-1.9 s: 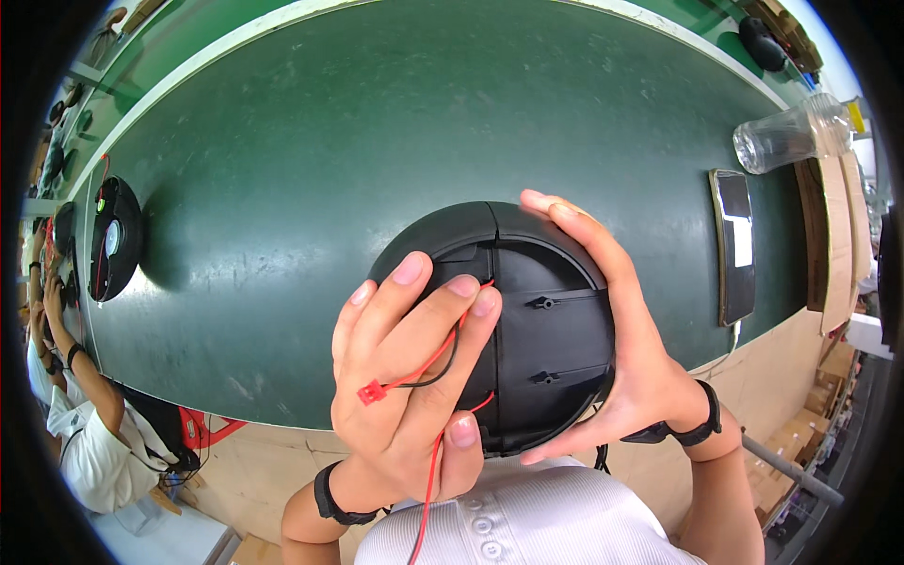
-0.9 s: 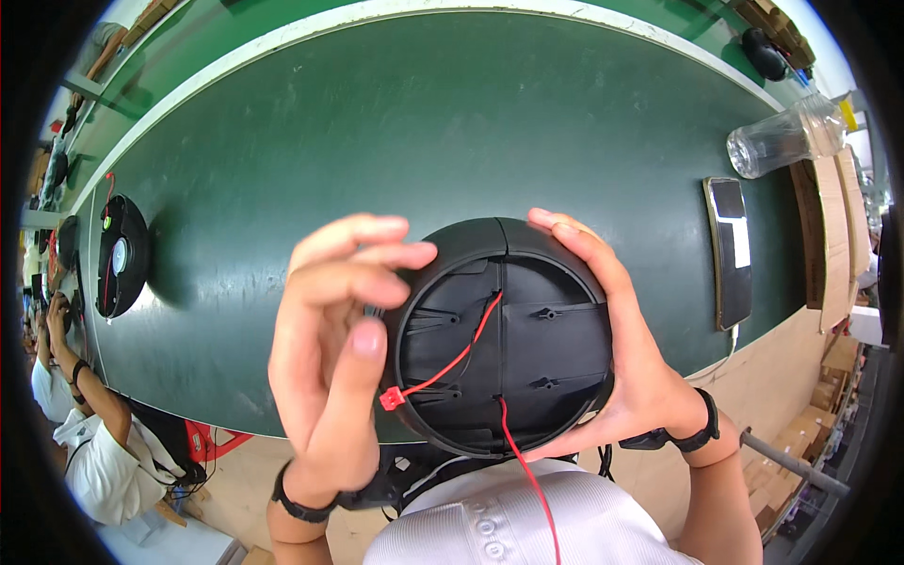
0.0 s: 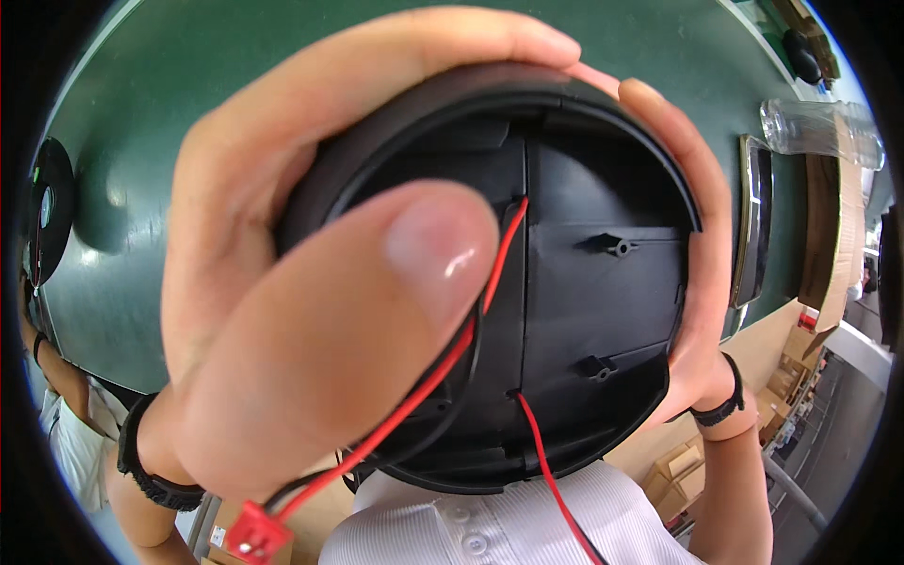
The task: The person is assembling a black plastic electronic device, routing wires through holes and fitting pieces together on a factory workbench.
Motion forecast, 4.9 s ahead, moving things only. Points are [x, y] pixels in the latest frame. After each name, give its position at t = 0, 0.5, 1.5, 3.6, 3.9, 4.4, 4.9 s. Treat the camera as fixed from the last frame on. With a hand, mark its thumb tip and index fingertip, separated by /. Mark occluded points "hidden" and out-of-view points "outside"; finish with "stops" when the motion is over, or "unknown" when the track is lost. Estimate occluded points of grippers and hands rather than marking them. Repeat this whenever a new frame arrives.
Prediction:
black round plastic speaker housing with wires: [494, 275] [593, 272] [540, 280] [644, 308] [626, 303] [553, 312] [660, 273]
right hand: [597, 440]/[643, 83] [468, 421]/[722, 161] [529, 435]/[784, 278] outside/[849, 289] outside/[844, 296] [540, 548]/[858, 320] [661, 548]/[823, 168]

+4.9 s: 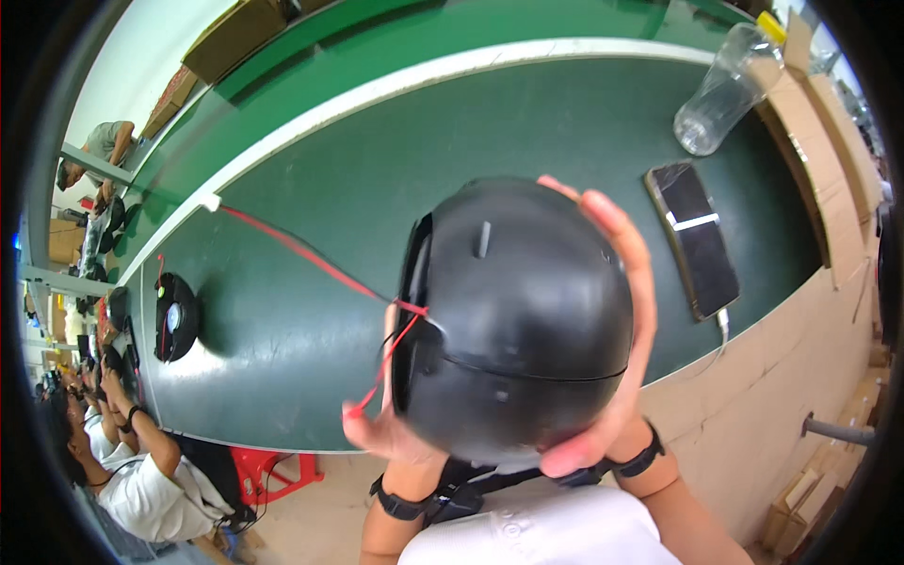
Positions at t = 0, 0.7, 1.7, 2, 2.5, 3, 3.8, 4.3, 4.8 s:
black round plastic speaker housing with wires: [511, 322] [424, 358] [438, 355] [426, 358] [429, 360] [435, 357] [443, 365] [437, 361] [431, 363]
left hand: [345, 436]/[404, 329] [456, 452]/[331, 306] [474, 455]/[344, 276] [480, 472]/[331, 281] [507, 449]/[352, 281] [504, 436]/[364, 288] [504, 449]/[359, 296] [505, 444]/[347, 296] [521, 443]/[409, 350]
right hand: [532, 503]/[589, 186] [475, 447]/[470, 271] [498, 462]/[503, 323] [476, 459]/[470, 398] [442, 429]/[432, 407] [614, 534]/[538, 346] [413, 332]/[391, 317] [421, 359]/[350, 237] [446, 310]/[416, 284]

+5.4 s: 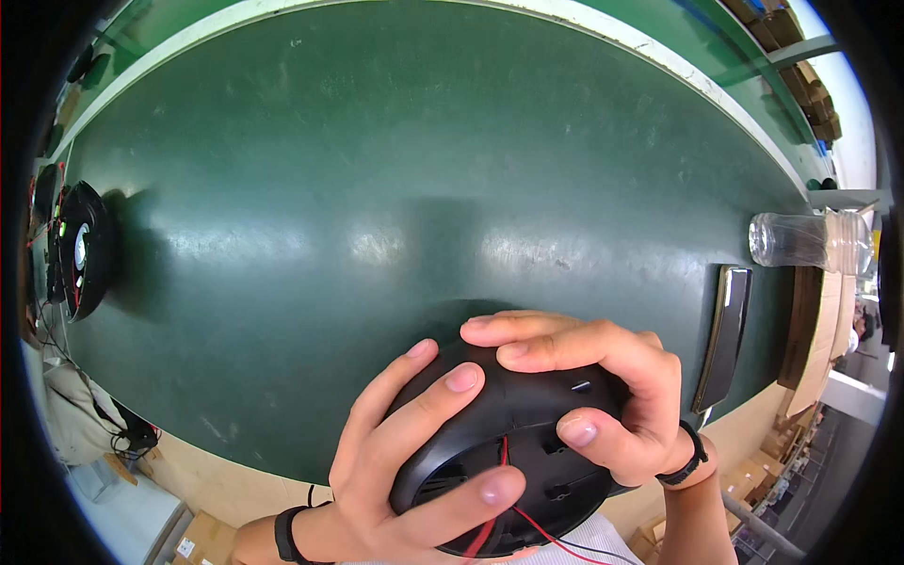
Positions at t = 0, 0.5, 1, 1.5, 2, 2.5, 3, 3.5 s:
black round plastic speaker housing with wires: [501, 445] [490, 459] [498, 459] [500, 441] [528, 442] [529, 409] [349, 394] [300, 340]
left hand: [460, 502]/[477, 459] [488, 541]/[457, 409] [457, 532]/[544, 352] [457, 514]/[539, 335] [330, 543]/[436, 280] [268, 442]/[443, 264] [446, 497]/[218, 248] unknown
right hand: [543, 422]/[512, 353] [567, 426]/[501, 340] [693, 379]/[609, 256] [498, 523]/[633, 343] [488, 539]/[736, 367] [490, 536]/[728, 456] [372, 470]/[582, 293] [366, 493]/[413, 203]

